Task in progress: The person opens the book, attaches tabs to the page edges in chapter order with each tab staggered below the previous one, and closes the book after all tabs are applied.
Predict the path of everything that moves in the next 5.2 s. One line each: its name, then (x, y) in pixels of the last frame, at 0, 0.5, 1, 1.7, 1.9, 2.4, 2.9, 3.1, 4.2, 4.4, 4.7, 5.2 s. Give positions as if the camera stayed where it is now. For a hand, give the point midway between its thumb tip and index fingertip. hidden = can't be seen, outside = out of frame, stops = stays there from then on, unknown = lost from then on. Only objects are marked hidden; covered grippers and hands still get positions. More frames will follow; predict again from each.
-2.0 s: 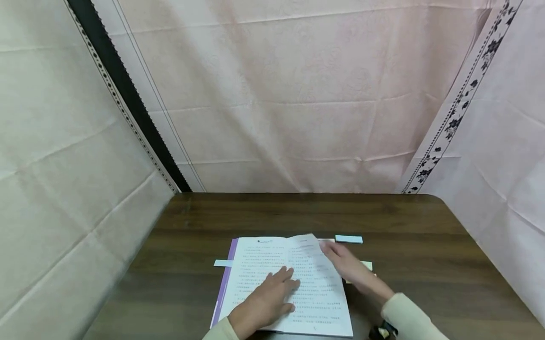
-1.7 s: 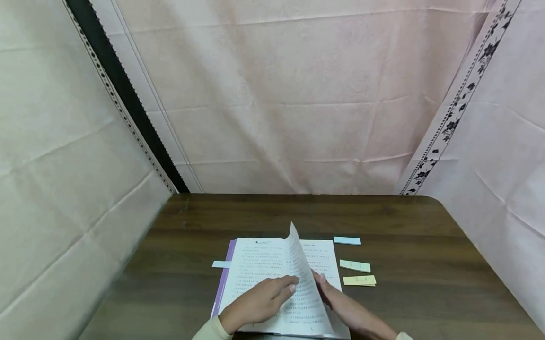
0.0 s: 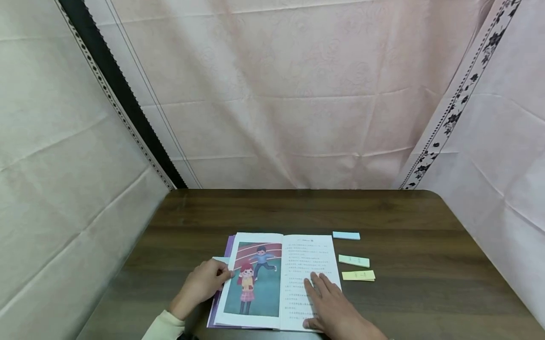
left hand: (228, 279) (262, 279) (284, 279) (283, 278) (283, 279) (287, 285) (300, 273) (297, 268) (251, 256) (247, 258) (230, 275) (285, 294)
right hand: (302, 304) (301, 304) (307, 292) (312, 250) (312, 250) (313, 240) (306, 267) (297, 278) (304, 309) stops

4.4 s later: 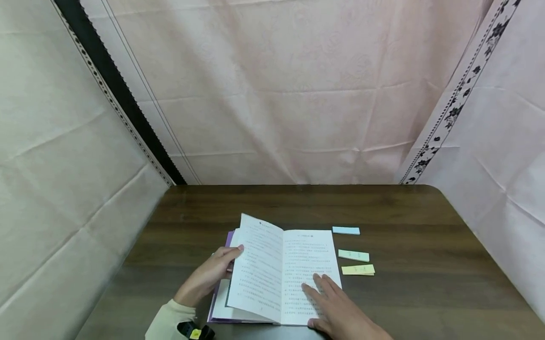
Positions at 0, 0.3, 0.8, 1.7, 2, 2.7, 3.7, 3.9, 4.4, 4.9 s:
left hand: (247, 255) (230, 271) (285, 290) (289, 286) (289, 286) (292, 284) (237, 271) (234, 277) (277, 286) (285, 286)
right hand: (303, 305) (305, 305) (305, 306) (311, 245) (311, 245) (322, 244) (309, 304) (311, 304) (310, 304) (322, 288)

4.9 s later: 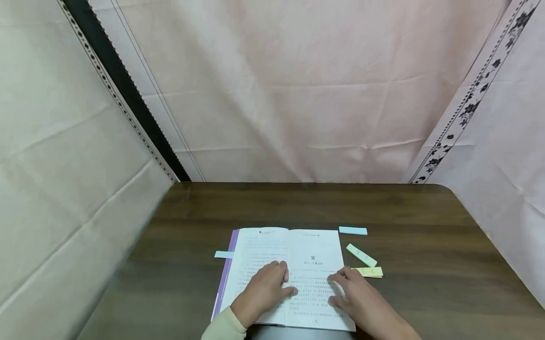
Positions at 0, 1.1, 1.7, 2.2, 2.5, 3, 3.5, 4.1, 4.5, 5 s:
pad of green sticky tabs: (362, 255) (326, 258) (304, 283) (304, 285) (302, 284) (303, 285) (309, 286) stops
single green sticky tab: hidden hidden hidden hidden hidden hidden (325, 279) (351, 261) stops
right hand: (327, 291) (329, 261) (309, 287) (301, 288) (300, 286) (301, 286) (323, 273) (340, 261) stops

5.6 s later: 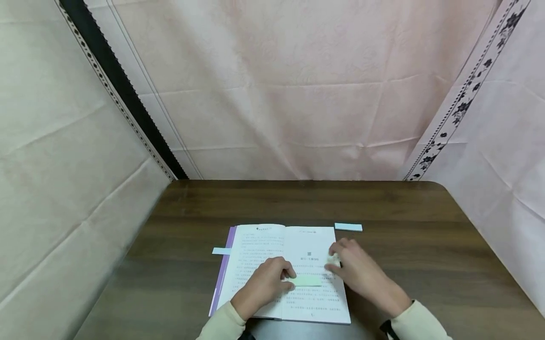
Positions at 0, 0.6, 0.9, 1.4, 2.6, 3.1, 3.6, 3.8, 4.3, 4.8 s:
pad of green sticky tabs: (306, 281) (303, 282) (302, 282) (302, 280) (354, 241) hidden hidden hidden hidden (358, 241)
left hand: (292, 285) (294, 284) (293, 281) (285, 276) stops
right hand: (326, 264) (303, 286) (303, 285) (305, 281) (349, 243) (321, 239) (317, 239) (317, 231) (335, 250) (337, 255)

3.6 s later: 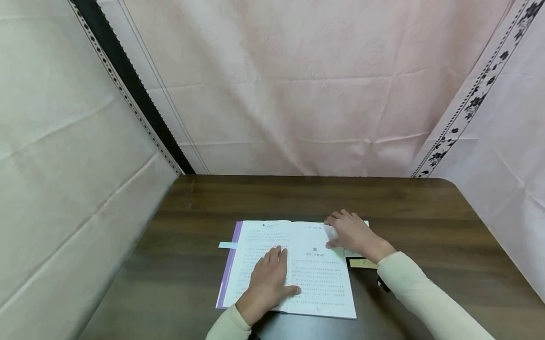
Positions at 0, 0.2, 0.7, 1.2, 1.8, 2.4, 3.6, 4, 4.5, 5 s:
single green sticky tab: (348, 253) (348, 253) (346, 253) (345, 249) (348, 262) (346, 266) (352, 266) (352, 266) (292, 258) (226, 249)
pad of yellow sticky tabs: (364, 263) (364, 263) (364, 263) (364, 263) (364, 263) (364, 263) (364, 263) (372, 265) (379, 267) (372, 267)
right hand: (323, 235) (323, 228) (340, 247) (343, 251) (346, 261) (345, 268) (325, 236) (323, 237) (314, 242) (279, 287)

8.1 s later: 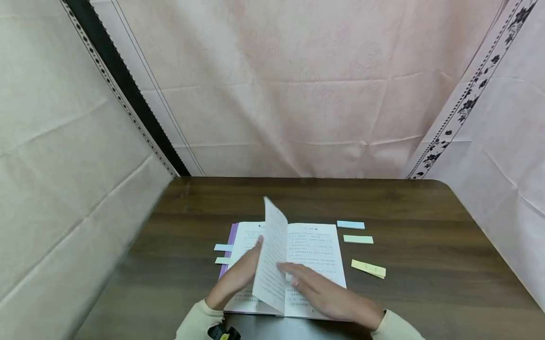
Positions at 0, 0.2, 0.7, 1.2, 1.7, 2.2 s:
right hand: (286, 266) (274, 284) (280, 290) (282, 287) (313, 246) (317, 240)

